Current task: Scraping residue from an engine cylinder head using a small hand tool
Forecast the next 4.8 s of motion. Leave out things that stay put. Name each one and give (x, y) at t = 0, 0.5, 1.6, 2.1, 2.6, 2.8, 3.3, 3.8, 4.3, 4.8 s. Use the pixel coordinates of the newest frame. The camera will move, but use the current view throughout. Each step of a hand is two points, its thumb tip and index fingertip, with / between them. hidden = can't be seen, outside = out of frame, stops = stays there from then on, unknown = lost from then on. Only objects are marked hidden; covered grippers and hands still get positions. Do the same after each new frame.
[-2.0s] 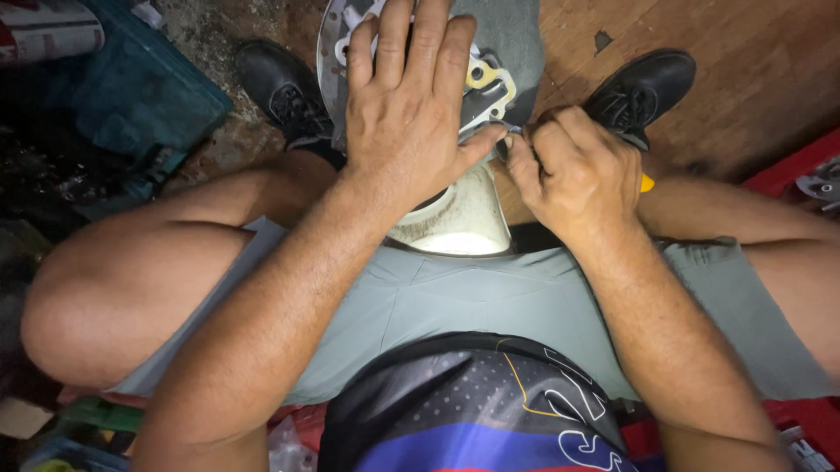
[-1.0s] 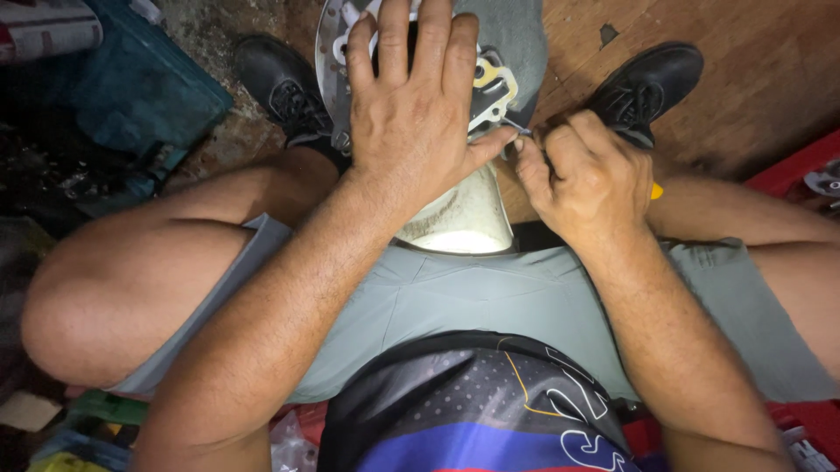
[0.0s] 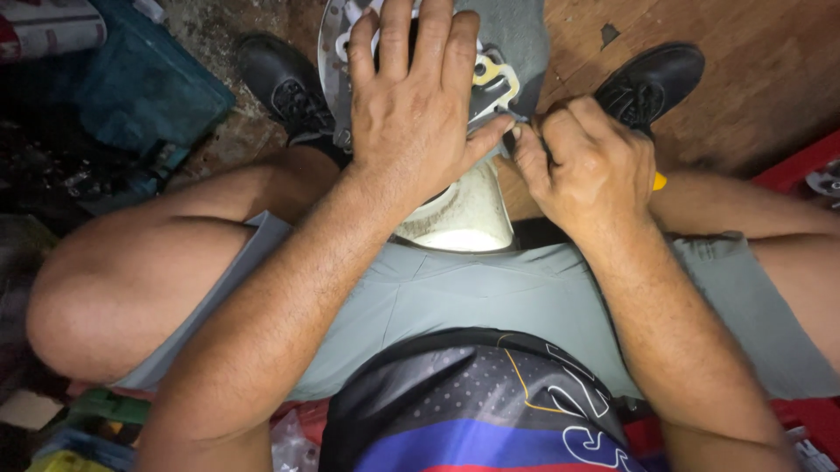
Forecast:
yellow-handled utility knife: (584, 148) (587, 147) (608, 142) (686, 126) outside outside outside outside (797, 94) (640, 127)
aluminium engine cylinder block: (424, 54) (424, 54) (424, 54) (424, 54) (424, 54) (424, 54) (424, 54) (424, 54) (445, 53) (447, 41)
left hand: (506, 113)/(465, 15) (510, 112)/(467, 13) (515, 99)/(472, 20) outside (156, 145)/(153, 149) (157, 155)/(156, 159) outside (469, 86)/outside (459, 88)/outside (486, 128)/outside
right hand: (529, 123)/(557, 141) (531, 121)/(558, 142) (548, 115)/(571, 128) (662, 118)/(690, 113) outside outside outside (820, 29)/outside (705, 98)/(707, 74) (574, 135)/(590, 125)

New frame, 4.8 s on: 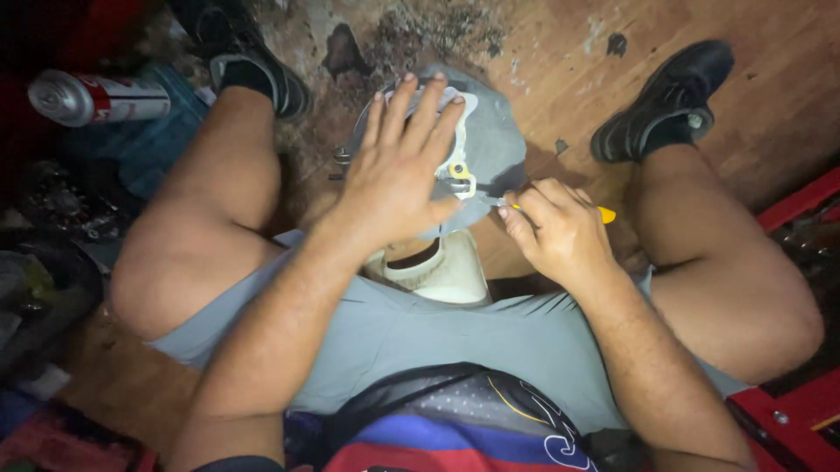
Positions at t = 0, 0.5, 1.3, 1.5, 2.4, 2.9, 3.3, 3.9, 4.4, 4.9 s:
yellow-handled utility knife: (549, 208) (527, 204) (526, 215) (528, 217) (533, 215) stops
left hand: (447, 202)/(455, 99) (478, 202)/(456, 108) (479, 203)/(459, 107) (479, 206)/(460, 108) (481, 203)/(460, 110) (479, 203)/(460, 110) (480, 203)/(460, 109) (477, 203)/(461, 109) (478, 200)/(463, 109) (483, 198)/(461, 108)
right hand: (505, 211)/(516, 205) (485, 203)/(507, 203) (486, 208)/(504, 211) (488, 210)/(506, 213) (491, 206)/(509, 211) (492, 207)/(511, 213) (492, 208)/(512, 213) (492, 206)/(512, 214) stops

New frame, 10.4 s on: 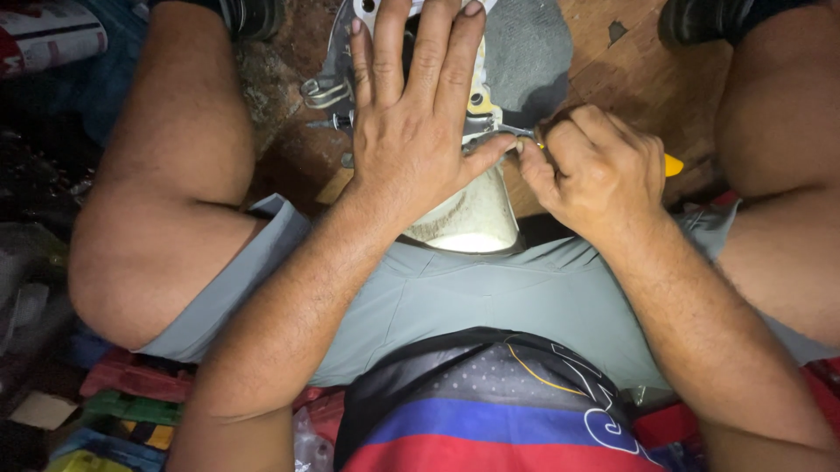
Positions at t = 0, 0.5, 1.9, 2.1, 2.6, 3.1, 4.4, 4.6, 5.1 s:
yellow-handled utility knife: (589, 148) (589, 147) (587, 144) (588, 143) (593, 126) (643, 136) (614, 136) (605, 135) (573, 162)
aluminium engine cylinder block: (423, 59) (423, 59) (423, 59) (423, 59) (423, 59) (403, 83) (411, 93) (426, 77) (446, 93)
left hand: (516, 135)/(473, 16) (515, 130)/(471, 18) (517, 131)/(467, 18) (514, 128)/(467, 20) (517, 120)/(464, 23) (477, 116)/(458, 77) (444, 134)/(400, 65) (481, 156)/(419, 19) (411, 110)/(492, 53)
right hand: (531, 135)/(561, 148) (531, 134)/(554, 140) (527, 136)/(556, 143) (529, 132)/(555, 139) (542, 118)/(566, 120) (590, 132)/(625, 108) (572, 138)/(590, 119) (569, 141)/(580, 123) (513, 180)/(524, 167)

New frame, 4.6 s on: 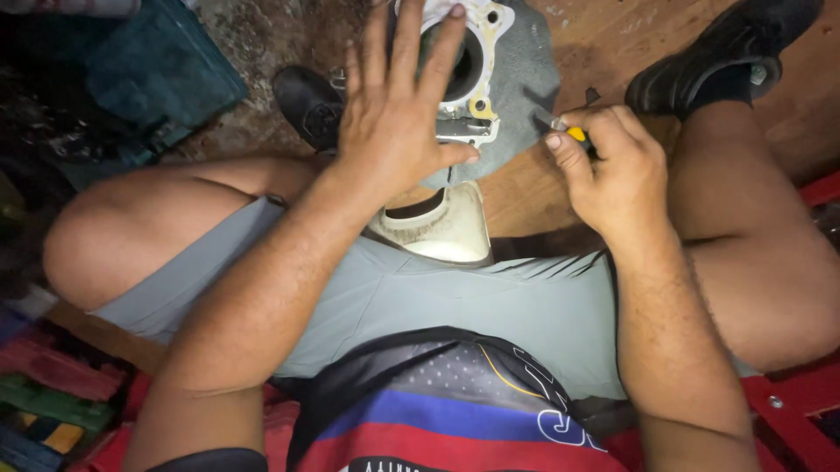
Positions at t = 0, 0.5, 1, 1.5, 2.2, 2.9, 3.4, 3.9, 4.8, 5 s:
yellow-handled utility knife: (585, 139) (557, 159) (554, 151) (545, 156) (549, 159) (553, 153) (555, 151) (553, 148) (558, 152) (557, 145)
aluminium engine cylinder block: (442, 73) (460, 81) (459, 71) (462, 66) stops
left hand: (475, 156)/(454, 14) (429, 90)/(510, 48) (465, 152)/(490, 44) (496, 152)/(492, 39) (497, 153)/(491, 35) (495, 145)/(494, 33) (492, 145)/(488, 33) (491, 140)/(487, 30) stops
right hand: (556, 140)/(567, 126) (504, 168)/(515, 159) (509, 139)/(532, 146) (497, 153)/(519, 155) (502, 154)/(520, 159) (506, 146)/(523, 149) (503, 145)/(524, 151) (501, 141)/(522, 146) (505, 144)/(525, 153) (505, 135)/(525, 143)

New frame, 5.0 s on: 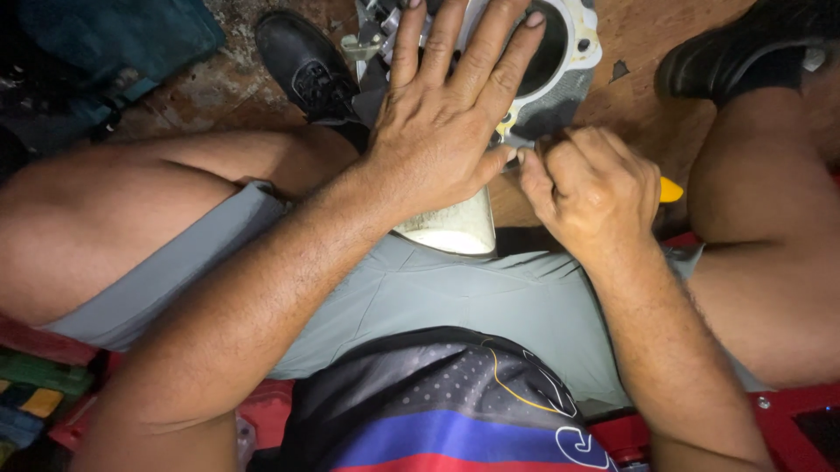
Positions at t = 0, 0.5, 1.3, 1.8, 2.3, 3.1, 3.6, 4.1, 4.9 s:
left hand: (513, 143)/(531, 28) (511, 146)/(533, 25) (508, 141)/(535, 27) (506, 140)/(537, 26) (506, 137)/(540, 28) (517, 130)/(546, 31) (508, 126)/(544, 33) (503, 134)/(543, 31) (501, 127)/(541, 31)

